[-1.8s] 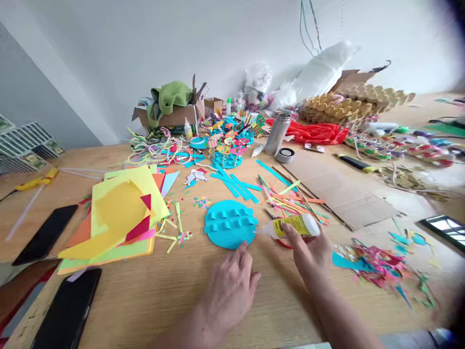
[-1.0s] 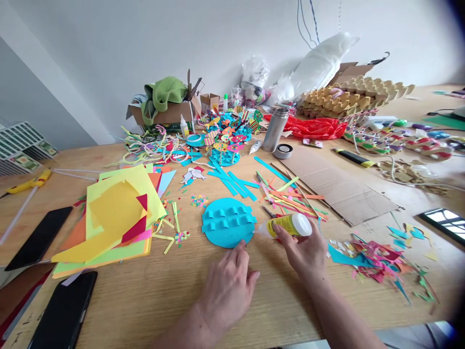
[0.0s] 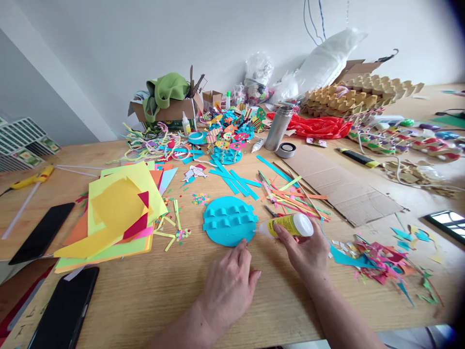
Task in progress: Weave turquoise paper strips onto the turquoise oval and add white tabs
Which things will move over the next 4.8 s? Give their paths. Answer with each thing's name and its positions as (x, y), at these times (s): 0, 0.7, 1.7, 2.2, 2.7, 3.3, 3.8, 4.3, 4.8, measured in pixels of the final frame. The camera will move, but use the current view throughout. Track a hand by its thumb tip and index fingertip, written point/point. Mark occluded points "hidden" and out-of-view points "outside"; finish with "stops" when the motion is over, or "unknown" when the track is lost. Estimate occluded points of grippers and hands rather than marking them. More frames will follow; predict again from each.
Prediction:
white glue bottle with yellow label: (288, 226) (295, 221) (236, 217) (232, 219) (230, 219) (231, 220) (242, 213) (255, 196) (243, 178)
left hand: (251, 272)/(252, 259) (253, 273)/(251, 258) (241, 278)/(238, 268) (241, 276)/(238, 268) (240, 276)/(238, 269) (240, 276)/(238, 269) (240, 276)/(238, 269) (241, 278)/(239, 267) (201, 219)/(203, 214)
right hand: (275, 225)/(287, 218) (296, 213)/(295, 212) (227, 217)/(238, 213) (223, 219)/(235, 215) (221, 220)/(234, 218) (220, 220)/(233, 218) (235, 209)/(242, 211) (259, 181)/(258, 186) (240, 170)/(243, 176)

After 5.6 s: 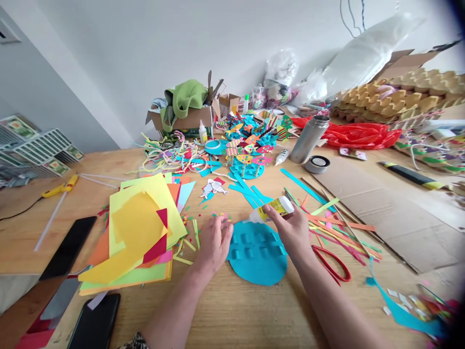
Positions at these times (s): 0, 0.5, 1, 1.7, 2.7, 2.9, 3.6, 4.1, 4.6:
white glue bottle with yellow label: (271, 209) (269, 211) (269, 212) (268, 214) (276, 213) (285, 211) (282, 217) stops
right hand: (264, 207)/(272, 209) (260, 208)/(272, 211) (260, 209)/(273, 213) (257, 212)/(269, 212) (266, 209)/(277, 209) (280, 204)/(283, 208) (274, 212)/(282, 211) (272, 214)/(282, 214) (270, 215)/(283, 212)

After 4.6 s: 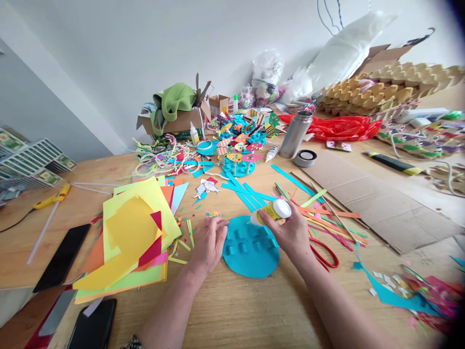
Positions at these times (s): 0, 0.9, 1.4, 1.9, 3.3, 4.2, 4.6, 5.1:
white glue bottle with yellow label: (271, 212) (286, 206) (292, 204) (289, 205) (284, 208) (249, 211) (244, 214) (242, 216)
left hand: (225, 227)/(227, 222) (225, 228)/(227, 222) (225, 228)/(227, 222) (224, 227)/(227, 222) (225, 228)/(227, 222) (207, 216)/(210, 215) stops
right hand: (259, 210)/(272, 206) (284, 197)/(285, 205) (280, 198)/(284, 204) (279, 199)/(287, 207) (274, 202)/(284, 206) (239, 209)/(250, 210) (235, 213)/(248, 213) (233, 215)/(245, 216)

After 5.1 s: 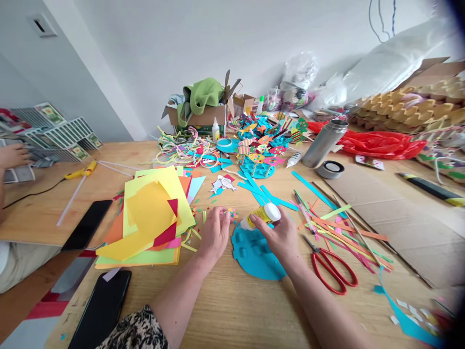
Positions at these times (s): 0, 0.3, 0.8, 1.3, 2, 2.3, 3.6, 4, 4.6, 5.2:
white glue bottle with yellow label: (262, 216) (262, 216) (266, 218) (266, 220) (284, 218) (289, 216) (294, 212) (295, 211) stops
left hand: (228, 212)/(230, 211) (235, 243)/(238, 238) (257, 301)/(267, 290) (257, 301)/(267, 287) (256, 299)/(267, 285) stops
right hand: (253, 214)/(264, 217) (253, 213)/(264, 216) (257, 216)/(269, 213) (259, 217)/(274, 213) (279, 211)/(288, 211) (299, 205)/(296, 207) (304, 204)/(303, 206) unknown

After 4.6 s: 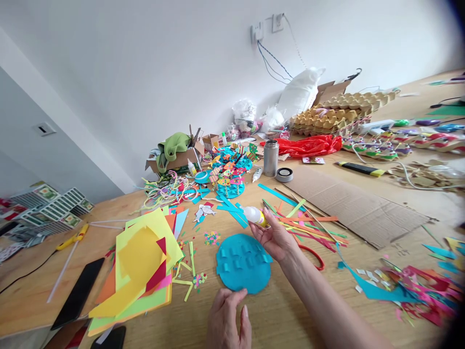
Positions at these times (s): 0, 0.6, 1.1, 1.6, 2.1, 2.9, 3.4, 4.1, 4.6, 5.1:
white glue bottle with yellow label: (256, 216) (255, 216) (256, 217) (260, 217) (268, 221) (267, 230) (263, 236) (248, 249) (242, 251) (246, 267)
left hand: (239, 307)/(246, 292) (239, 307)/(245, 292) (239, 306)/(246, 293) (239, 307)/(244, 293) (235, 305)/(240, 289) (229, 280)/(221, 269) (247, 254)/(227, 236) (244, 247)/(223, 231) (241, 252)/(221, 236) (216, 260)/(208, 241)
right hand: (260, 210)/(261, 210) (260, 211)/(261, 210) (260, 209)/(259, 210) (264, 210)/(256, 215) (269, 213)/(264, 218) (267, 220)/(264, 224) (263, 223)/(260, 233) (249, 236)/(245, 260) (241, 261)/(238, 252) (244, 285)/(243, 269)

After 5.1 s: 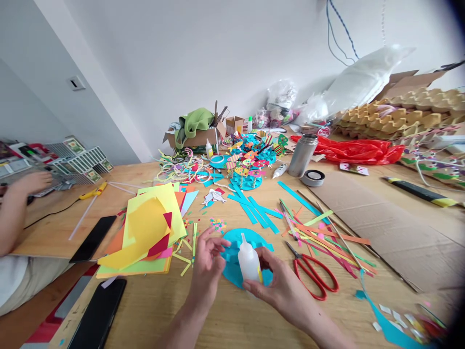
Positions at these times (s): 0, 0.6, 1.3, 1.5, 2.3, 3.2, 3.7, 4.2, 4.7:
white glue bottle with yellow label: (250, 265) (252, 301) (248, 302) (247, 300) (251, 303) (264, 269) (266, 265) (266, 288) (270, 292)
left hand: (222, 252)/(215, 229) (192, 238)/(195, 227) stops
right hand: (245, 282)/(246, 266) (249, 323)/(245, 298) (247, 321)/(242, 299) (246, 316)/(243, 296) (248, 316)/(248, 295) (260, 281)/(264, 268) (263, 274)/(266, 262) (261, 293)/(262, 293) (270, 293)/(259, 276)

